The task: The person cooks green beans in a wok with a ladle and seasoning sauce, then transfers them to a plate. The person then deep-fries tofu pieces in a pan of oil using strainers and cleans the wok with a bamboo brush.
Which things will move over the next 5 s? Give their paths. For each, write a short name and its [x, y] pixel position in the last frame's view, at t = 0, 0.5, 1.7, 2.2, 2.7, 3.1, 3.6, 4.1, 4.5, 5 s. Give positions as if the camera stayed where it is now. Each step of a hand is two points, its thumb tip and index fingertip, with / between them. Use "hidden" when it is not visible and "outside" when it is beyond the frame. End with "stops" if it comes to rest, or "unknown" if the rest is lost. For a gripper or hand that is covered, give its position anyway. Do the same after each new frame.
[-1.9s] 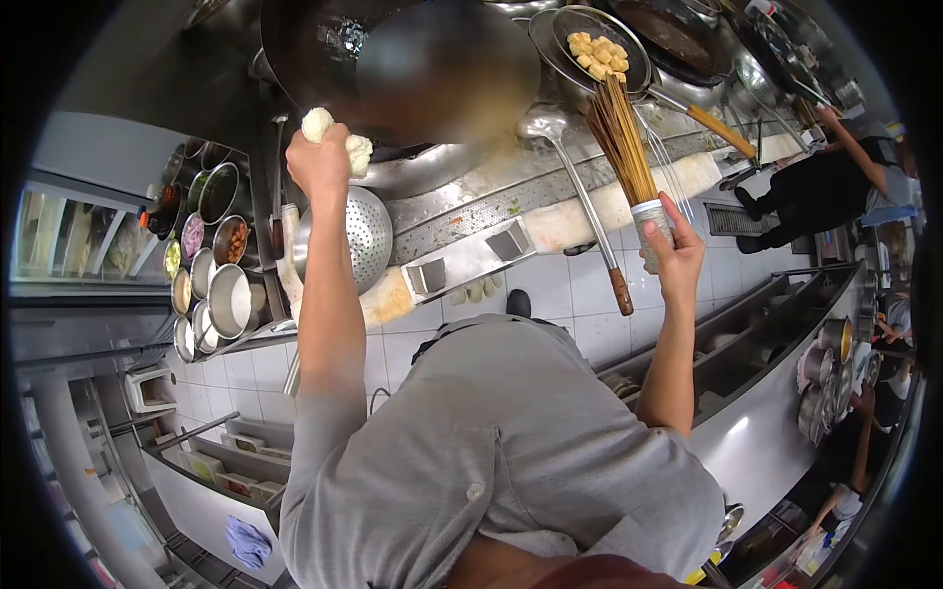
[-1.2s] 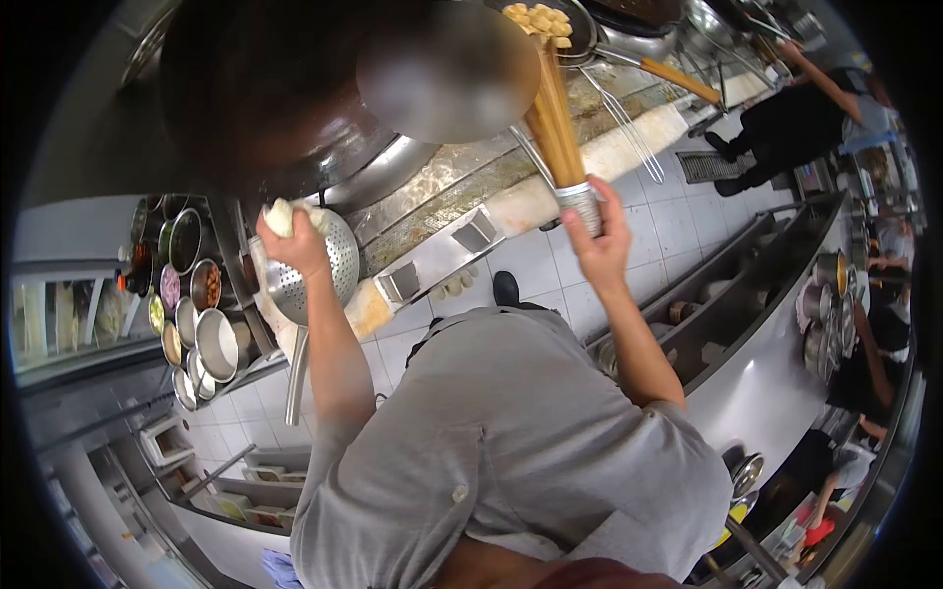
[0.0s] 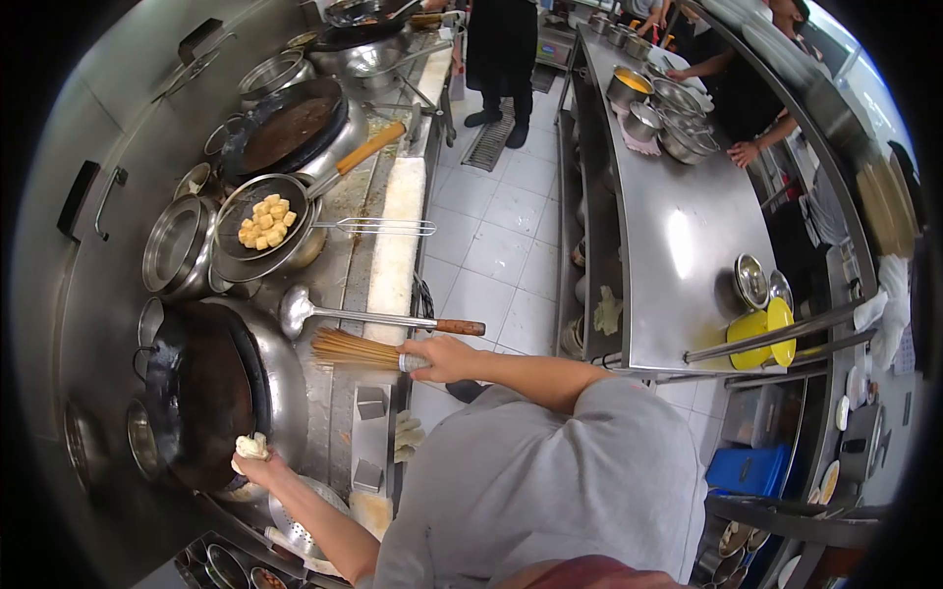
bamboo wok brush: [368, 353] [369, 350] [225, 440] [235, 422] [232, 410] [252, 326] [338, 344] stops
white cloth: [250, 448] [258, 455] [252, 438] [253, 436] [254, 435] [260, 433] [260, 431] [259, 429] [257, 427] [265, 429]
left hand: [233, 450]/[237, 443] [240, 451]/[246, 444] [261, 436]/[244, 437] [264, 433]/[246, 434] [263, 429]/[246, 431] [269, 427]/[247, 426] [261, 418]/[242, 421] [263, 417]/[246, 419] [266, 417]/[245, 419] [276, 427]/[248, 425]
right hand: [416, 376]/[404, 351] [414, 371]/[402, 345] [222, 422]/[207, 414] [225, 394]/[212, 388] [224, 380]/[210, 376] [284, 358]/[279, 322] [407, 401]/[418, 394] [392, 356]/[390, 359] [410, 367]/[407, 369] [528, 368]/[531, 368]

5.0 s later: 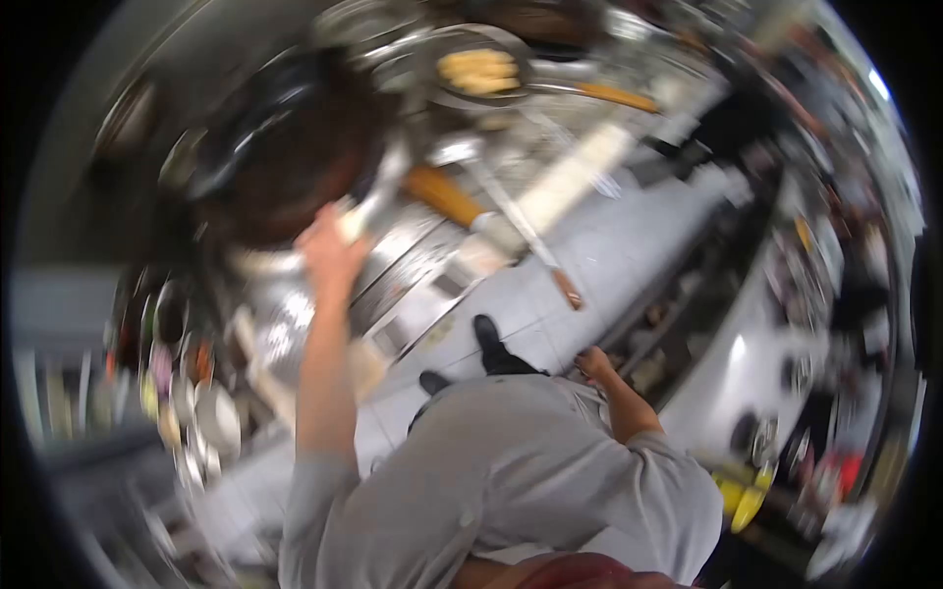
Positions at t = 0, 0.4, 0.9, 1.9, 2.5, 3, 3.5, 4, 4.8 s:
white cloth: [348, 224] [343, 219] [490, 326] hidden [505, 312] [502, 321] [472, 342] [342, 237] [340, 219]
left hand: [360, 231]/[334, 207] [352, 218]/[330, 204] [500, 333]/[487, 311] [519, 293]/[503, 279] [519, 311]/[508, 291] [515, 328]/[498, 307] [487, 350]/[473, 334] [361, 244]/[332, 221] [354, 208]/[326, 201]
right hand: [577, 358]/[577, 360] [649, 344]/[654, 341] [693, 335]/[698, 331] [693, 333]/[699, 335] [693, 337]/[697, 339] [692, 333]/[696, 334] [684, 331]/[688, 333] [627, 315]/[623, 311] [682, 336]/[688, 343]

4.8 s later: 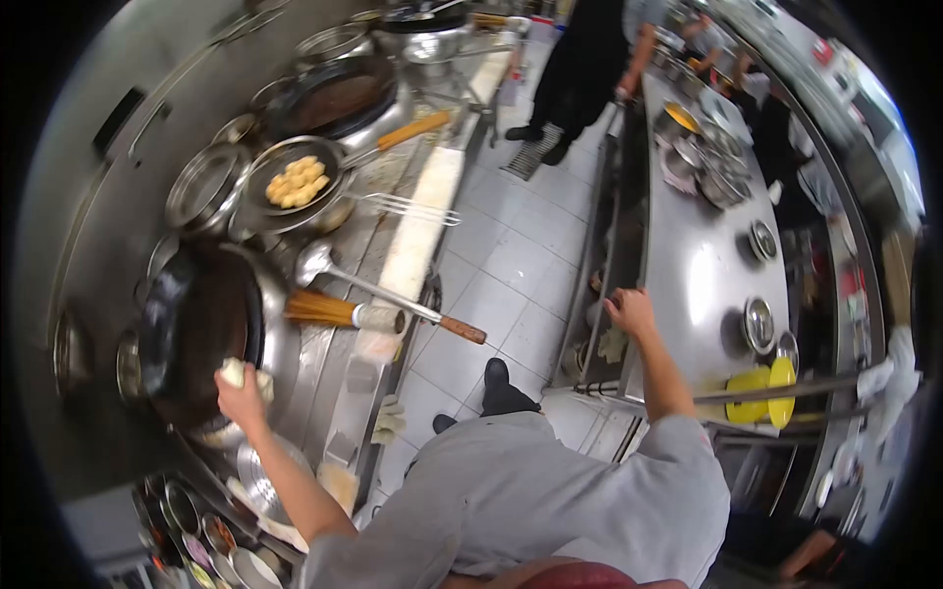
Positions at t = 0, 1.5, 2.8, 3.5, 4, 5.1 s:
white cloth: [243, 378] [246, 371] [245, 369] [319, 361] [460, 337] [516, 167]
left hand: [247, 366]/[227, 369] [249, 359]/[228, 365] [250, 356]/[231, 362] [332, 351]/[314, 335] [475, 332]/[464, 337] [532, 168]/[522, 166]
right hand: [606, 302]/[617, 303] [607, 303]/[617, 305] [607, 306]/[619, 307] [607, 301]/[615, 301] [626, 254]/[631, 257] [623, 259]/[628, 263]

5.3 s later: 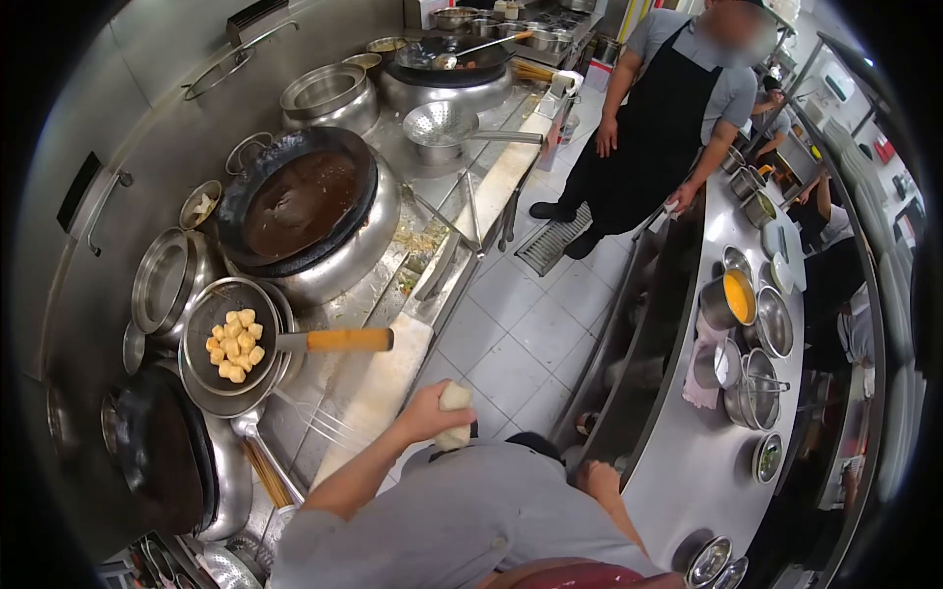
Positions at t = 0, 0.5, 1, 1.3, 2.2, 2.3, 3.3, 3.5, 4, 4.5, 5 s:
white cloth: [454, 414] [451, 342] [477, 308] [488, 312] [420, 437] [420, 438] [360, 457] [333, 456] [391, 447] [463, 433] [469, 453]
left hand: [473, 417]/[463, 402] [468, 340]/[451, 333] [496, 304]/[476, 313] [504, 305]/[483, 318] [430, 447]/[418, 436] [430, 446]/[419, 432] [358, 443]/[357, 427] [326, 446]/[332, 434] [391, 442]/[411, 426] [468, 424]/[476, 407] [478, 444]/[482, 427]
right hand: [582, 472]/[589, 472] [569, 344]/[571, 348] [580, 266]/[583, 270] [552, 264]/[556, 265] [561, 381]/[561, 380] [560, 382]/[558, 382] [563, 425]/[565, 425] [542, 450]/[546, 449] [586, 365]/[571, 414] [726, 463]/[712, 478] [615, 440]/[613, 453]

